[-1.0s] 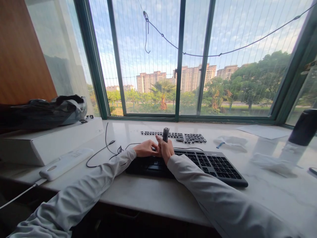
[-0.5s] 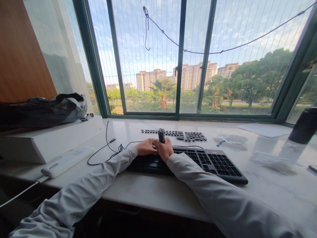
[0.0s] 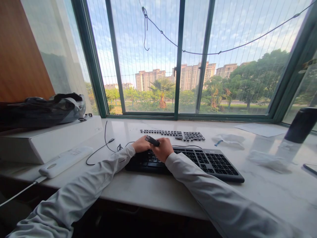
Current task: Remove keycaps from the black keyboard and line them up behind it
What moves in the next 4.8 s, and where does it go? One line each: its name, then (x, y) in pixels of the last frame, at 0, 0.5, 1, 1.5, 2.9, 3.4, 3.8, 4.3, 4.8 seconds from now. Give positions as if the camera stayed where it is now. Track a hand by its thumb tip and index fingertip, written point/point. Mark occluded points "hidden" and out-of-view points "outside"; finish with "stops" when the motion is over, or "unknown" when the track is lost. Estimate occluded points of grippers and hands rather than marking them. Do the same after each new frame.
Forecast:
black keycap prying tool: (153, 141) (168, 135) (166, 137) (167, 137) (182, 137) stops
small black keycap: hidden (150, 141) (149, 142) (148, 142) (160, 132) hidden hidden hidden hidden
left hand: (156, 146)/(154, 148) (152, 140)/(150, 139) (150, 141)/(149, 141) (148, 141)/(147, 141) (160, 133)/(160, 132) (160, 134)/(160, 132) (160, 134)/(161, 131) (160, 133)/(160, 132) (161, 129)/(157, 129)
right hand: (151, 143)/(153, 149) (174, 137)/(176, 138) (170, 139)/(173, 139) (171, 139)/(174, 139) (187, 139)/(188, 137) stops

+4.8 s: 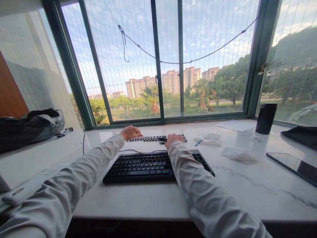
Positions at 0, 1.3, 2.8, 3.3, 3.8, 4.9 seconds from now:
black keycap prying tool: (163, 141) (148, 138) (145, 139) (140, 142) (139, 142) (141, 147)
left hand: (143, 136)/(141, 136) (135, 162)/(140, 159) (136, 160)/(137, 160) (137, 161)/(137, 160) (138, 157)/(137, 157) (134, 146)/(139, 143)
right hand: (168, 144)/(169, 142) (140, 138)/(145, 145) (135, 140)/(141, 149) (129, 143)/(136, 153) (129, 142)/(134, 153) (143, 148)/(142, 142)

